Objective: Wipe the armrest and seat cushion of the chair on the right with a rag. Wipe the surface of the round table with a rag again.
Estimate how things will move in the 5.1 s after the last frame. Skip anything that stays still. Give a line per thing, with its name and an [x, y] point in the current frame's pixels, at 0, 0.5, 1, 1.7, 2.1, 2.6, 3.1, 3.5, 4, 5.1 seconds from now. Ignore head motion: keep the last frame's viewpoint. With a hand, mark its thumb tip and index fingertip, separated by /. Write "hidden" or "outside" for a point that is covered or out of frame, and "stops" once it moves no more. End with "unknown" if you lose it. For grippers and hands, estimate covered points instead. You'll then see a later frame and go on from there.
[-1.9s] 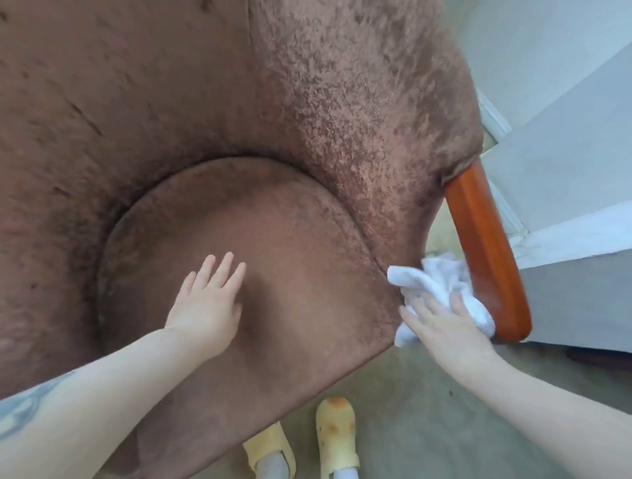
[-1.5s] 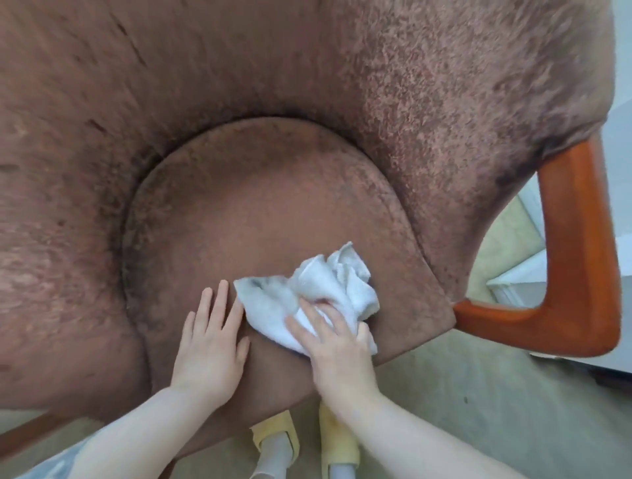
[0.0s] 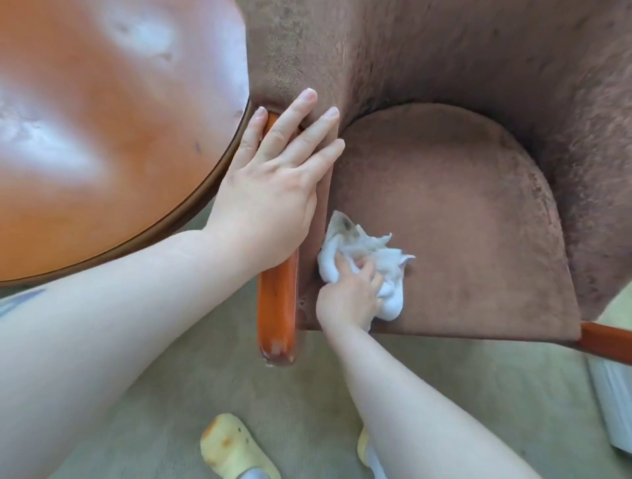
white cleaning rag: [363, 265] [348, 285] [304, 141] [275, 281] [223, 127] outside outside [17, 1] outside [81, 125]
left hand: [311, 172]/[336, 136] [315, 180]/[339, 145] [259, 249]/[257, 197] [275, 119]/[281, 108] [120, 165]/[138, 120] outside outside outside outside outside
right hand: [337, 289]/[333, 256] [322, 301]/[304, 287] [276, 134]/[289, 120] [247, 351]/[235, 317] [242, 143]/[229, 145] outside outside outside outside [50, 137]/[81, 101]

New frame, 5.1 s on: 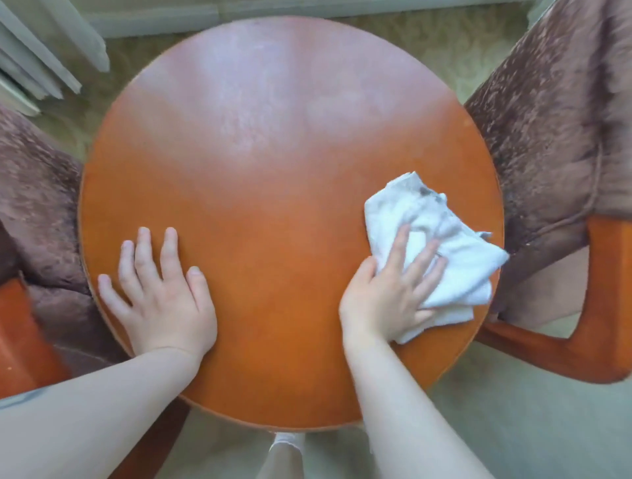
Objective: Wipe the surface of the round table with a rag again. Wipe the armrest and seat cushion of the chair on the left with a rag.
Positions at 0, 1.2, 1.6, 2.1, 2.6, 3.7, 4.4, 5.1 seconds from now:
white cleaning rag: [433, 252] [389, 197] [335, 128] [235, 168] [154, 175] [307, 299] [363, 309] outside
left hand: [191, 270]/[165, 236] [251, 241]/[215, 214] [250, 240]/[210, 215] [252, 243]/[196, 235] [233, 261]/[178, 247] [243, 312]/[210, 277] [72, 366]/[80, 294] outside
right hand: [367, 261]/[397, 223] [417, 238]/[387, 216] [353, 174]/[329, 151] [285, 199]/[245, 186] [207, 210]/[166, 196] [326, 365]/[290, 340] [350, 343]/[356, 293] outside

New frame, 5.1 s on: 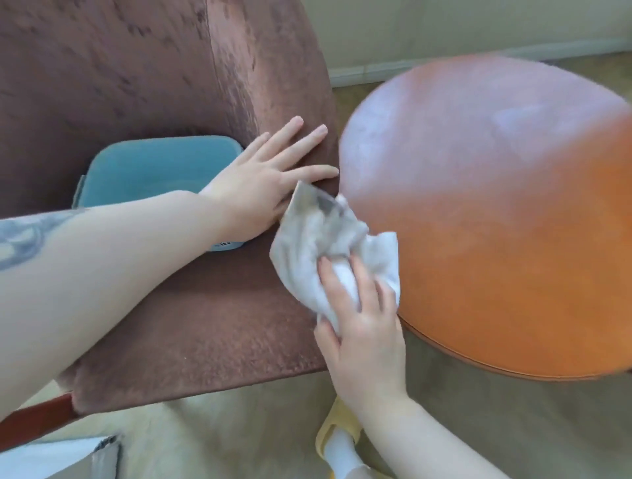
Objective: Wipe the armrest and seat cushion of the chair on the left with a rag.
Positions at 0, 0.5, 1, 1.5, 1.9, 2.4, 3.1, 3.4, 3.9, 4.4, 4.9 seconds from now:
white cleaning rag: [331, 255] [355, 255] [370, 302] [387, 341] [326, 382] [310, 344] [247, 282] [279, 287] [278, 299] [267, 285] [238, 268]
left hand: [302, 195]/[329, 170] [310, 171]/[334, 159] [330, 147]/[331, 154] [335, 144]/[339, 148] [334, 146]/[341, 145] [331, 150]/[347, 148] [207, 303]/[216, 273] [185, 305]/[196, 276] [225, 311]/[230, 281] [186, 350]/[192, 315] [135, 363]/[140, 327]
right hand: [320, 321]/[319, 264] [330, 290]/[347, 247] [341, 311]/[374, 294] [342, 352]/[374, 337] [357, 397]/[351, 398] [312, 321]/[322, 347] [229, 301]/[236, 273] [280, 313]/[278, 277] [278, 323]/[274, 289] [247, 310]/[254, 274] [224, 292]/[219, 264]

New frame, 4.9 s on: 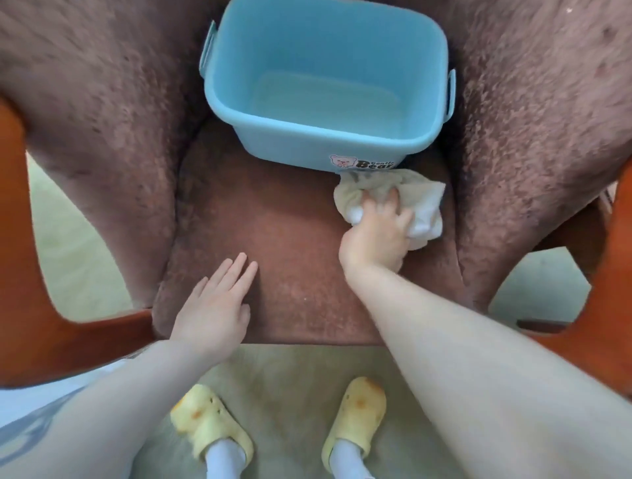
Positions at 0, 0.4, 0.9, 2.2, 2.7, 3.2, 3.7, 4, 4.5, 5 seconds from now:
white cleaning rag: [390, 205] [301, 211] [257, 172] [366, 307] [285, 229] [211, 248] outside outside outside outside
left hand: [244, 297]/[252, 254] [200, 281]/[200, 236] [161, 250]/[169, 237] [299, 267]/[276, 240] [171, 212]/[210, 185] outside outside outside outside outside
right hand: [364, 233]/[360, 196] [337, 233]/[299, 214] [272, 186]/[260, 184] [404, 345]/[366, 325] [242, 234]/[259, 202] [227, 262]/[198, 235] outside outside outside outside

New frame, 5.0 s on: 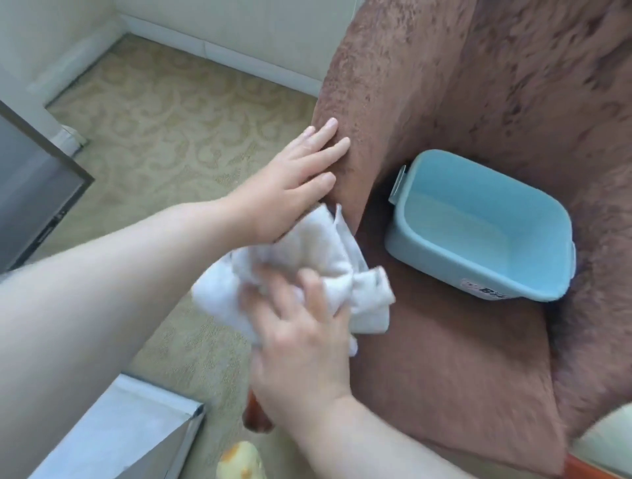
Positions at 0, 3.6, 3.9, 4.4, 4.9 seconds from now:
white cleaning rag: [298, 278] [292, 398] [283, 410] [387, 288] [398, 335]
left hand: [326, 174]/[343, 141] [321, 244]/[319, 187] [326, 246]/[325, 187] [323, 264]/[328, 206] [379, 320]/[407, 270]
right hand: [256, 338]/[234, 308] [292, 371]/[287, 356] [299, 362]/[286, 362] [376, 305]/[369, 270] [409, 371]/[394, 354]

